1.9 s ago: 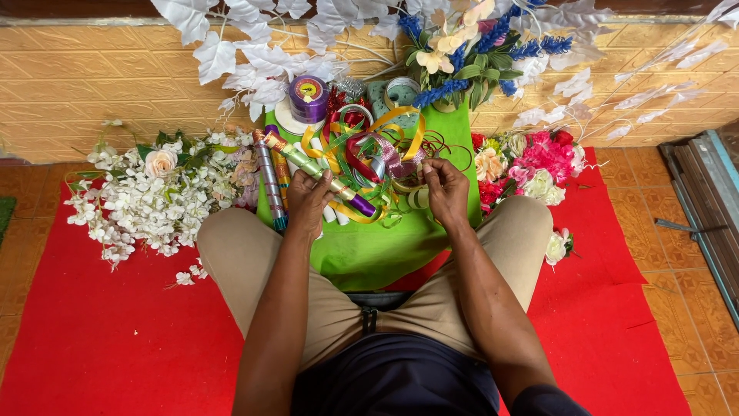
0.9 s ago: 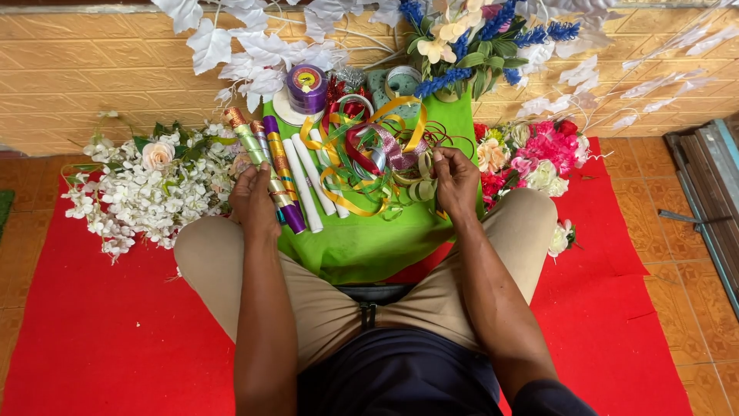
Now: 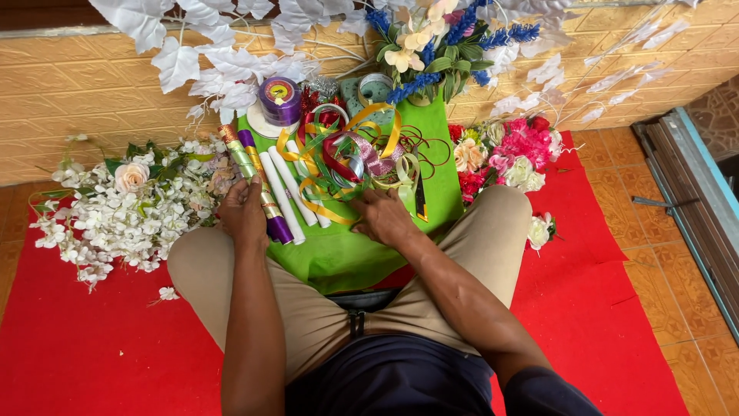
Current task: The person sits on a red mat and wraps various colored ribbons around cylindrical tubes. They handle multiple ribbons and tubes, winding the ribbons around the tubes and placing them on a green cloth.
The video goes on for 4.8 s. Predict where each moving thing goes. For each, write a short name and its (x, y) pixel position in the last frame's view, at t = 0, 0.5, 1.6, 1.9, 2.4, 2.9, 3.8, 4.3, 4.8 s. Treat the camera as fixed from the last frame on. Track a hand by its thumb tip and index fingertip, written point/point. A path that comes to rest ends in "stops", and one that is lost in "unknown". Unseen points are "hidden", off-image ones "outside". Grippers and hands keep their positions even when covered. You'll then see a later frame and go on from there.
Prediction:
green and purple ribbon-wrapped tube: (256, 185) (258, 184) (255, 184) (253, 184) (254, 185) (246, 183) (205, 182) (235, 193) (241, 194)
yellow satin ribbon: (352, 162) (369, 167) (364, 159) (365, 159) (345, 164) (348, 158) (350, 158) (349, 129) (349, 129)
left hand: (257, 177)/(251, 179) (261, 176)/(256, 176) (257, 176)/(253, 176) (256, 176)/(253, 176) (256, 175)/(253, 176) (244, 176)/(242, 178) (195, 176)/(204, 176) (226, 186)/(234, 187) (233, 184)/(240, 189)
right hand: (357, 228)/(352, 205) (395, 165)/(390, 160) (383, 185)/(375, 178) (383, 182)/(375, 177) (342, 226)/(337, 222) (362, 202)/(358, 197) (327, 215)/(327, 214) (311, 221)/(306, 213) (303, 217)/(301, 210)

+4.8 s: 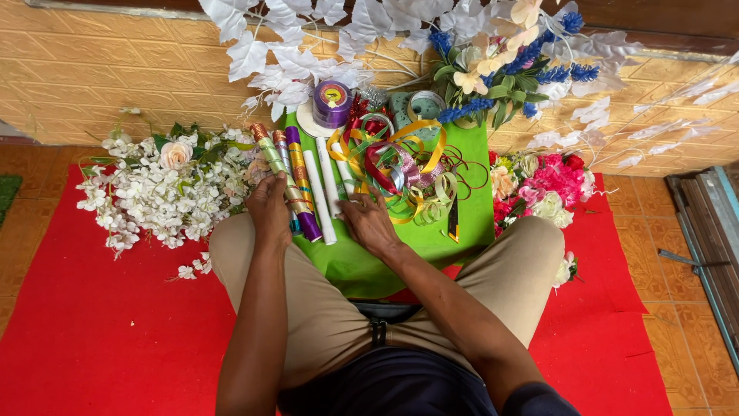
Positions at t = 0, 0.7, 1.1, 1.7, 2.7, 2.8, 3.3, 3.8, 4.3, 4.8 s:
green and purple ribbon-wrapped tube: (286, 183) (292, 184) (290, 182) (279, 180) (291, 187) (292, 187) (307, 190) (304, 193) (328, 191) (306, 181)
pink glitter ribbon: (417, 176) (417, 176) (417, 176) (388, 173) (388, 160) (392, 149) (385, 71) (417, 69) (372, 179) (370, 217)
left hand: (281, 172)/(286, 178) (286, 176)/(290, 179) (286, 173)/(290, 177) (273, 171)/(277, 177) (289, 174)/(291, 179) (289, 175)/(291, 180) (306, 180)/(308, 180) (314, 179)/(316, 178) (341, 182)/(343, 184) (318, 168)/(323, 167)
right hand: (339, 214)/(338, 207) (339, 193)/(341, 192) (343, 188)/(347, 190) (350, 177)/(352, 177) (399, 114)/(393, 113) (408, 98)/(400, 96) (432, 35)/(426, 34) (426, 65)/(421, 61) (390, 91)/(377, 100) (411, 163)/(395, 182)

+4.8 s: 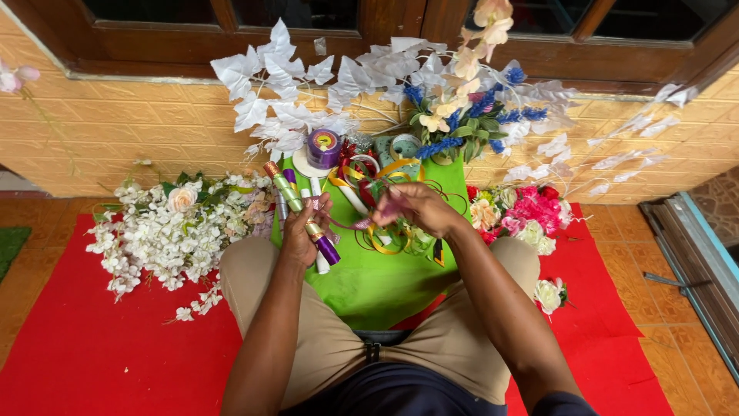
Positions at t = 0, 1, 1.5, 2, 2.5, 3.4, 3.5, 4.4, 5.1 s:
green and purple ribbon-wrapped tube: (301, 213) (275, 216) (290, 215) (344, 229) (323, 222) (309, 222) (311, 223) (303, 226) (305, 226)
pink glitter ribbon: (352, 225) (349, 209) (350, 226) (369, 225) (372, 225) (372, 237) (370, 236) (353, 243) (353, 243)
pale green curled ribbon: (418, 240) (418, 240) (418, 240) (418, 240) (418, 240) (418, 240) (418, 240) (419, 228) (428, 224)
left hand: (312, 200)/(316, 200) (295, 207)/(283, 209) (303, 211)/(298, 209) (353, 242)/(356, 228) (335, 222)/(335, 216) (309, 210)/(309, 214) (309, 210)/(308, 216) (307, 212)/(304, 219) (311, 213)/(311, 214)
right hand: (391, 189)/(379, 206) (411, 216)/(409, 209) (406, 217)/(404, 209) (357, 240)/(356, 228) (384, 226)/(380, 224) (369, 232)/(363, 228) (358, 235)/(351, 231) (423, 207)/(418, 203) (432, 205)/(432, 197)

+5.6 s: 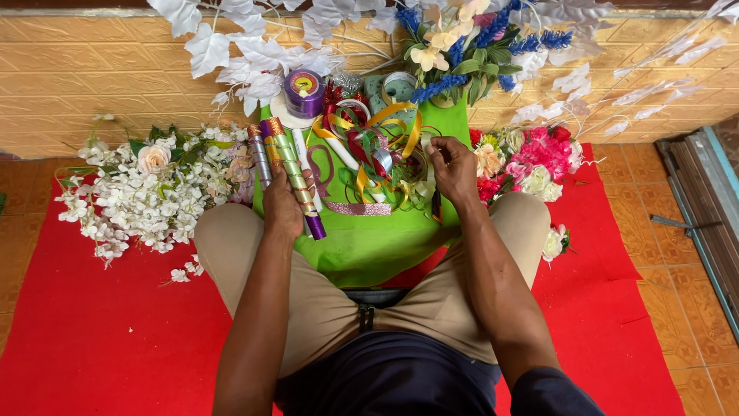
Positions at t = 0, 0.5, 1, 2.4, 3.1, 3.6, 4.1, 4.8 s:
green and purple ribbon-wrapped tube: (297, 179) (297, 179) (290, 176) (288, 176) (289, 177) (288, 178) (322, 191) (332, 105)
dark red satin ribbon: (358, 150) (358, 150) (358, 150) (358, 150) (414, 130) (403, 144) (368, 130) (379, 110)
pale green curled ribbon: (426, 171) (430, 169) (424, 168) hidden (427, 195) stops
silver satin ribbon: (382, 159) (382, 159) (382, 159) (382, 159) (418, 153) (409, 164) (415, 168) (426, 173)
left hand: (279, 170)/(298, 164) (284, 170)/(295, 165) (281, 160)/(278, 171) (281, 164)/(278, 172) (282, 165)/(278, 174) (282, 164)/(279, 173) (319, 177)/(316, 181) (344, 85)/(342, 87)
right hand: (430, 146)/(430, 142) (435, 146)/(435, 142) (428, 153)/(427, 150) (383, 177)/(381, 162) (436, 144)/(433, 137) (430, 152)/(427, 139) (382, 146)/(380, 145) (411, 150)/(405, 153)

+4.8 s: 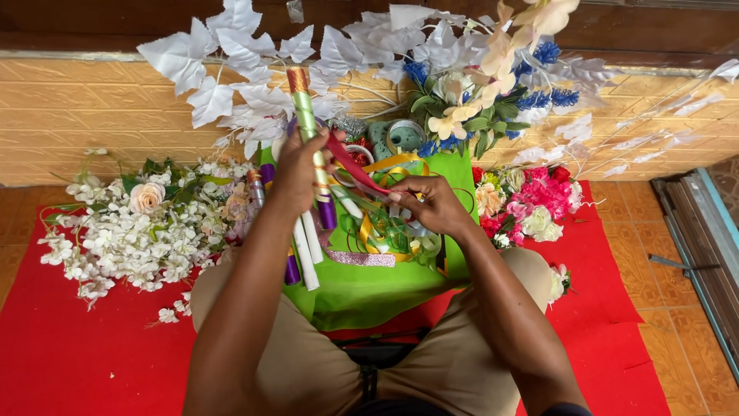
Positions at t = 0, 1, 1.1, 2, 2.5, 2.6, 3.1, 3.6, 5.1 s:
green and purple ribbon-wrapped tube: (313, 148) (296, 221) (307, 227) (275, 236) (286, 230) (289, 232) (293, 229) (293, 229) (283, 239)
dark red satin ribbon: (353, 169) (354, 209) (339, 217) (318, 245) (327, 244) (340, 233) (367, 204) (365, 208) (384, 212)
left hand: (325, 129)/(323, 129) (313, 214)/(319, 201) (327, 221)/(333, 208) (289, 216)/(264, 213) (299, 219)/(279, 217) (299, 221)/(283, 219) (296, 218)/(283, 219) (295, 219)/(282, 218) (304, 217)/(300, 217)
right hand: (391, 195)/(385, 198) (376, 217)/(376, 198) (355, 232)/(358, 205) (300, 265)/(298, 261) (316, 256)/(312, 254) (329, 238)/(323, 242) (373, 194)/(368, 198) (372, 197)/(368, 200) (402, 195)/(412, 176)

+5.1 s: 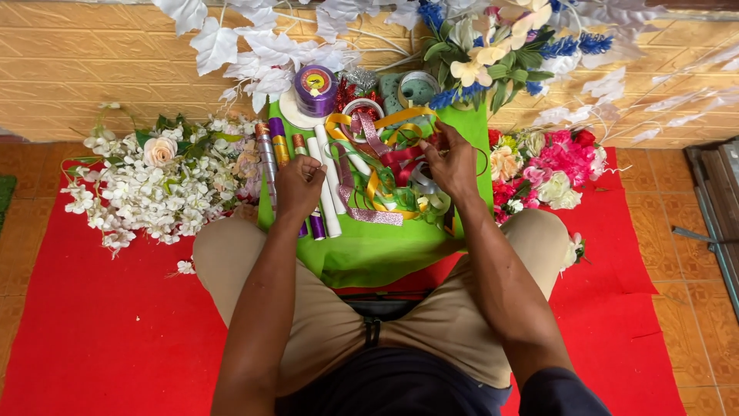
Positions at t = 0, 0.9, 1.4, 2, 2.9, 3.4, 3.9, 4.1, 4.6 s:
plain white tube: (369, 176) (364, 161) (373, 158) (410, 130) (340, 157) (339, 157) (304, 149) (291, 155) (315, 176)
left hand: (323, 168)/(319, 168) (247, 151)/(248, 150) (252, 150)/(251, 149) (240, 154)/(240, 153) (347, 175)/(351, 167) (351, 173)/(346, 159) (307, 159)/(309, 142) (300, 156)/(296, 148) (324, 181)/(308, 172)
right hand: (423, 146)/(434, 127) (382, 205)/(388, 194) (399, 170)/(400, 155) (441, 133)/(445, 120) (367, 213)/(368, 205) (367, 207)/(369, 189) (390, 186)/(386, 181) (393, 186)/(388, 183) (387, 193)/(381, 191)

